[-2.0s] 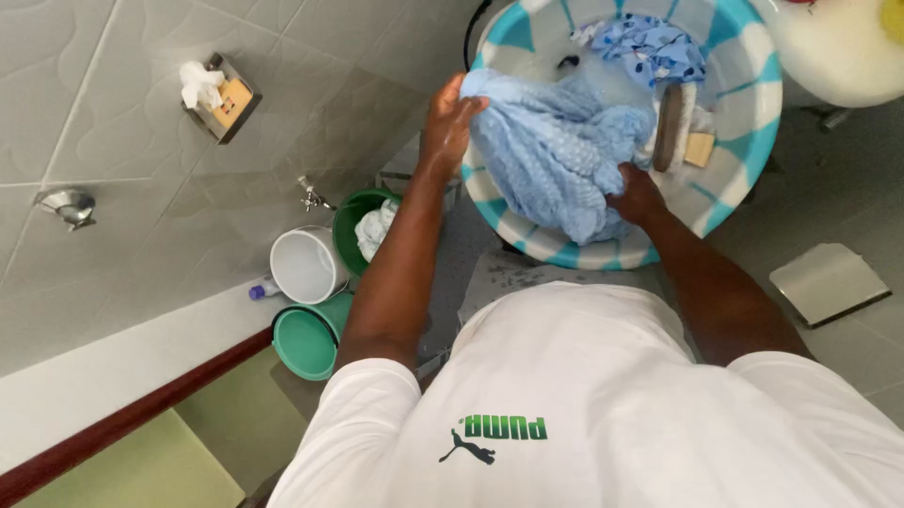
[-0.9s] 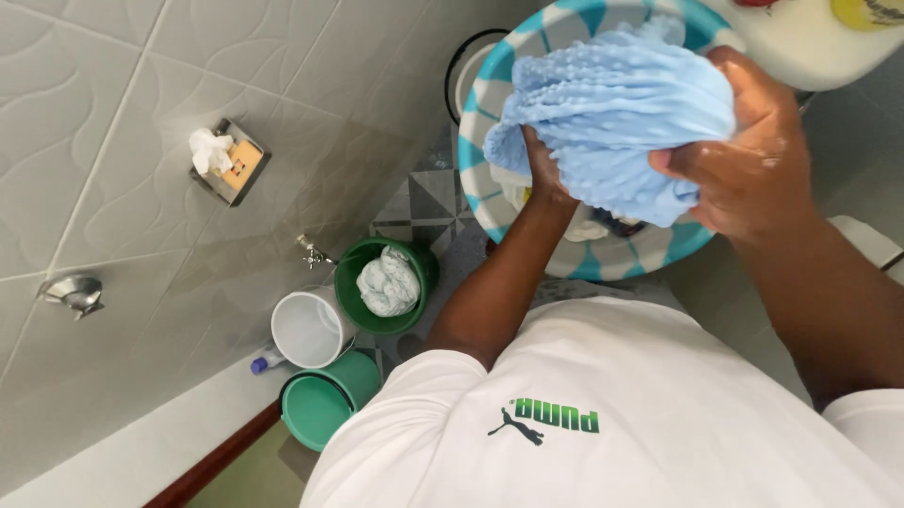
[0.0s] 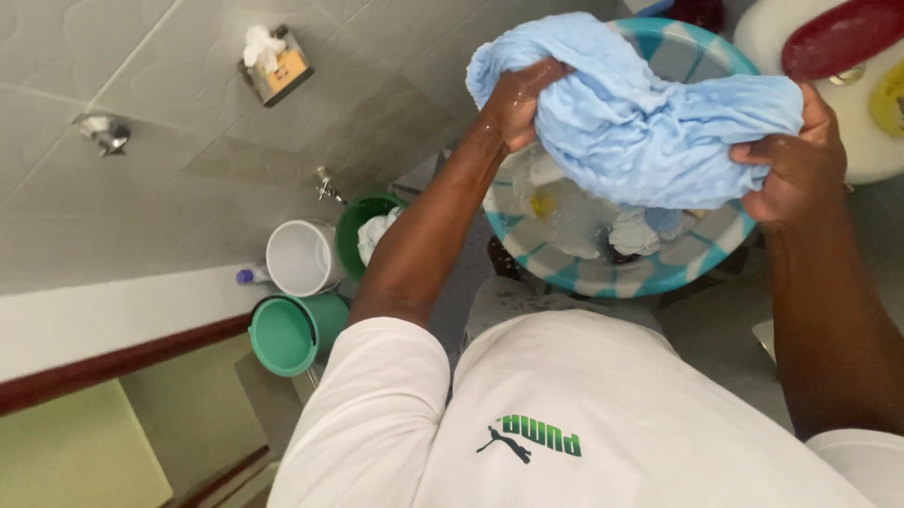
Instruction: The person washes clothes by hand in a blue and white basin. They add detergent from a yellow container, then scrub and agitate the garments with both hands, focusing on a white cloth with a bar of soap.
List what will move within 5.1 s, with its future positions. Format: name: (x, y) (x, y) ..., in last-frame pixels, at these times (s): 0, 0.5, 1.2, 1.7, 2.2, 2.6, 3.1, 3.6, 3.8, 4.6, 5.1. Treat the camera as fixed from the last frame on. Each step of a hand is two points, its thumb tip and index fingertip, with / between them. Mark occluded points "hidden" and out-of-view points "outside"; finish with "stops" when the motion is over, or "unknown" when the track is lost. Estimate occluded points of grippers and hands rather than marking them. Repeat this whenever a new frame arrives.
light blue textured garment: (636, 120) (505, 144) (339, 181) (347, 228) stops
blue patterned garment: (638, 99) (638, 99) (638, 99) (638, 99) (638, 99) (638, 99) (638, 99) (638, 99) (638, 99) (584, 141) (572, 173)
white and yellow cloth: (541, 190) (541, 190) (541, 190) (541, 190) (541, 190) (541, 190) (541, 190) (541, 190) (541, 190) (499, 178) (512, 147)
left hand: (557, 64)/(578, 57) (420, 162)/(422, 153) (256, 213)/(266, 216) (326, 232)/(333, 235) (383, 271)/(385, 271) (414, 247)/(411, 234) (453, 191)/(448, 168) (464, 188)/(462, 159) (500, 199)/(503, 155) (492, 204)/(493, 174) (498, 182)/(503, 178)
right hand: (741, 155)/(744, 99) (543, 132)/(532, 99) (292, 141)/(301, 128) (304, 217)/(292, 196) (447, 178)/(441, 180) (485, 202)/(489, 184) (592, 213)/(618, 192) (594, 237)/(625, 220) (585, 218)/(617, 192) (557, 173)/(567, 161) (567, 196)/(580, 191)

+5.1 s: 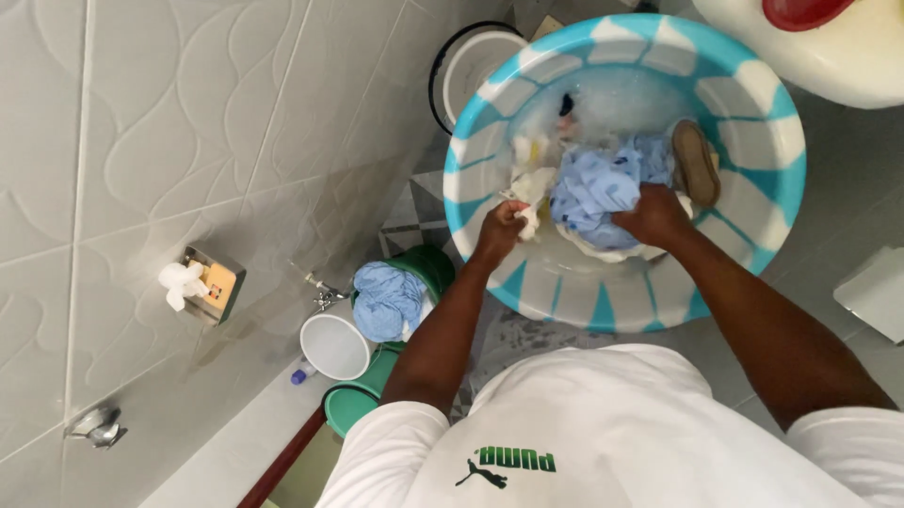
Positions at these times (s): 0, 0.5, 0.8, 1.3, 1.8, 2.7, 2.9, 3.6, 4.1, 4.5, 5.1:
yellow detergent container: hidden hidden hidden hidden hidden hidden hidden outside outside (669, 251) (530, 306)
yellow container lid: hidden hidden hidden hidden hidden hidden hidden hidden outside (829, 228) (592, 280)
blue patterned garment: (607, 190) (611, 159) (604, 149) (589, 171) (597, 138) stops
white and yellow cloth: (528, 188) (532, 176) (532, 176) (532, 176) (532, 176) (545, 226) (557, 258) (518, 192) stops
dark garment with red trim: (641, 267) (641, 267) (641, 267) (641, 267) (641, 267) (603, 282) (602, 318) (601, 243) (552, 320) stops
light grey cloth: hidden (678, 173) (678, 173) (659, 183) (606, 179) (678, 159) stops
left hand: (526, 220)/(529, 211) (556, 228)/(537, 185) (599, 233)/(610, 166) (571, 192)/(574, 150) (524, 209)/(530, 199) (551, 252)/(549, 234) (557, 266)/(554, 246) (593, 257)/(588, 228) (594, 261)/(586, 236) (542, 280)/(549, 214) (469, 321)/(493, 269)
right hand: (612, 220)/(624, 202) (598, 190)/(630, 173) (639, 204)/(703, 193) (630, 198)/(670, 196) (545, 222)/(578, 185) (694, 167)/(698, 145) (658, 216)/(668, 190) (878, 138)/outside outside (744, 258)/(826, 165) (568, 289)/(587, 241)

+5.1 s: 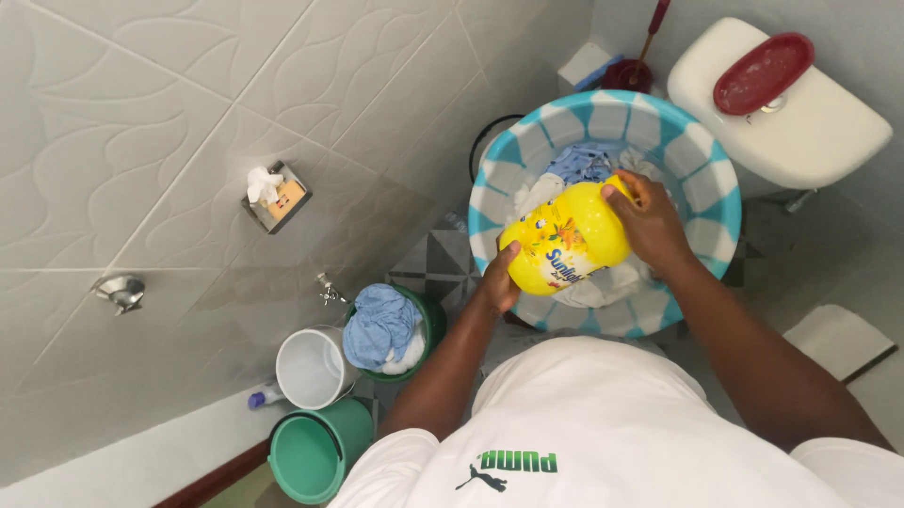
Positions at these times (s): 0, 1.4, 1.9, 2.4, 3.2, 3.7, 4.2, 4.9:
yellow detergent container: (565, 237) (523, 227) (532, 208) (536, 208) (510, 224) (514, 220) (522, 205) (529, 190)
yellow container lid: (621, 195) (564, 183) (588, 169) (610, 204) (558, 208) (617, 212) (621, 220) (609, 216)
left hand: (514, 244)/(532, 225) (466, 234)/(506, 213) (477, 244)/(499, 206) (511, 261)/(467, 173) (440, 219)/(481, 206) (453, 223)/(468, 198) (477, 203)/(461, 154) (487, 188)/(465, 134)
right hand: (607, 190)/(618, 173) (539, 204)/(540, 157) (572, 158)/(581, 141) (600, 155)/(591, 168) (546, 251)/(522, 191) (648, 182)/(608, 171) (647, 192)/(599, 185) (636, 182)/(582, 179)

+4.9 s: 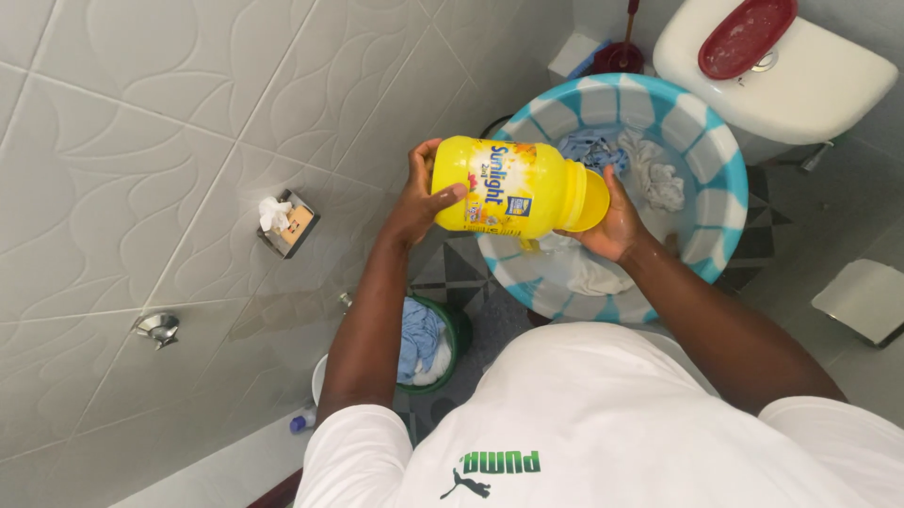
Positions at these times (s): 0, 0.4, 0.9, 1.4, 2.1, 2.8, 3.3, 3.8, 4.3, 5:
yellow detergent container: (506, 188) (485, 191) (484, 194) (484, 198) (485, 205) (473, 230) (465, 228) (477, 231) (484, 226) (487, 221)
yellow container lid: (590, 202) (574, 204) (567, 209) (566, 213) (567, 216) (563, 216) (630, 196) (663, 210) (668, 172) (638, 187)
left hand: (463, 191)/(437, 141) (441, 194)/(416, 150) (436, 193)/(413, 149) (440, 197)/(415, 153) (437, 209)/(419, 170) (410, 230)/(446, 215) (407, 238)/(444, 221) (416, 239)/(452, 223) (423, 236)/(458, 221) (425, 230)/(459, 216)
right hand: (612, 165)/(560, 169) (597, 169)/(548, 176) (585, 167)/(536, 174) (587, 172)/(537, 179) (587, 177)/(539, 185) (596, 172)/(541, 192) (656, 162)/(616, 168) (679, 183)/(653, 184) (659, 165)/(666, 155) (615, 205)/(645, 163)

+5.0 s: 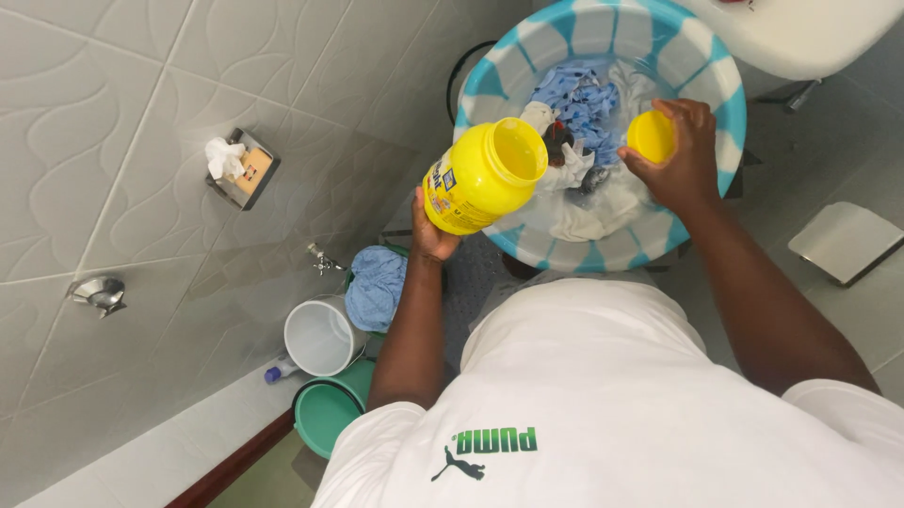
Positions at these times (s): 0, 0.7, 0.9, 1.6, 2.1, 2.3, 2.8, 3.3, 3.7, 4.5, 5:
yellow detergent container: (483, 176) (514, 182) (525, 177) (538, 174) (555, 180) (557, 181) (561, 180) (559, 166) (596, 164) (625, 161) (819, 26)
yellow container lid: (651, 137) (597, 167) (624, 147) (637, 134) (623, 157) (623, 159) (628, 156) (632, 143) (670, 159) (713, 134) outside
left hand: (415, 187)/(452, 170) (450, 179)/(484, 170) (456, 176)/(489, 167) (466, 171)/(502, 160) (483, 173)/(518, 164) (482, 170)/(523, 163) (485, 168)/(528, 161) (499, 164)/(512, 142) (553, 184)/(537, 122) (585, 147)/(587, 129) (601, 160)/(585, 154)
right hand: (624, 157)/(661, 109) (582, 207)/(593, 141) (591, 189)/(612, 113) (671, 122)/(633, 87) (602, 182)/(606, 120) (596, 192)/(600, 132) (600, 178)/(608, 123) (626, 139)/(633, 104) (676, 122)/(669, 120) (707, 121)/(718, 102) (850, 6)/outside

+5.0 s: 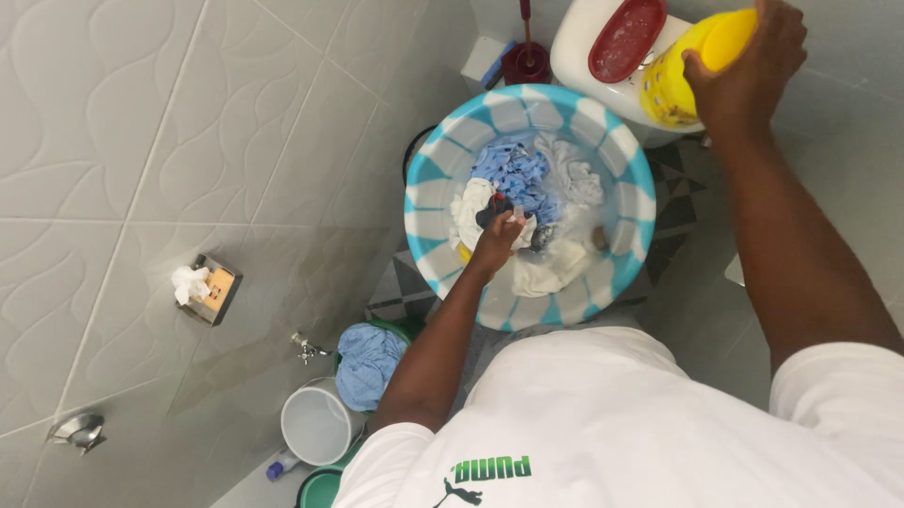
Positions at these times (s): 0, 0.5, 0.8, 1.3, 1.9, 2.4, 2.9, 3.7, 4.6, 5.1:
yellow detergent container: (692, 71) (690, 82) stops
blue patterned garment: (514, 171) (514, 171) (514, 171) (514, 171) (514, 171) (484, 167) (475, 126) stops
wooden scrub brush: (599, 238) (599, 238) (599, 238) (582, 260) (537, 237) (548, 230) (560, 223) (506, 244) (525, 247) (530, 219)
dark garment with red trim: (496, 210) (496, 210) (496, 210) (498, 211) (505, 218) (502, 235) (499, 253) (499, 264) stops
light grey cloth: (571, 174) (571, 174) (571, 174) (571, 174) (571, 174) (571, 174) (571, 174) (523, 169) (530, 173) (530, 173)
left hand: (520, 222)/(510, 214) (500, 258)/(470, 244) (501, 278)/(470, 231) (515, 253)/(512, 228) (493, 276)/(492, 237) (491, 251)/(492, 222) (473, 265)/(470, 248) (429, 201)/(412, 185) (448, 150)/(434, 143) (449, 209)/(433, 178)

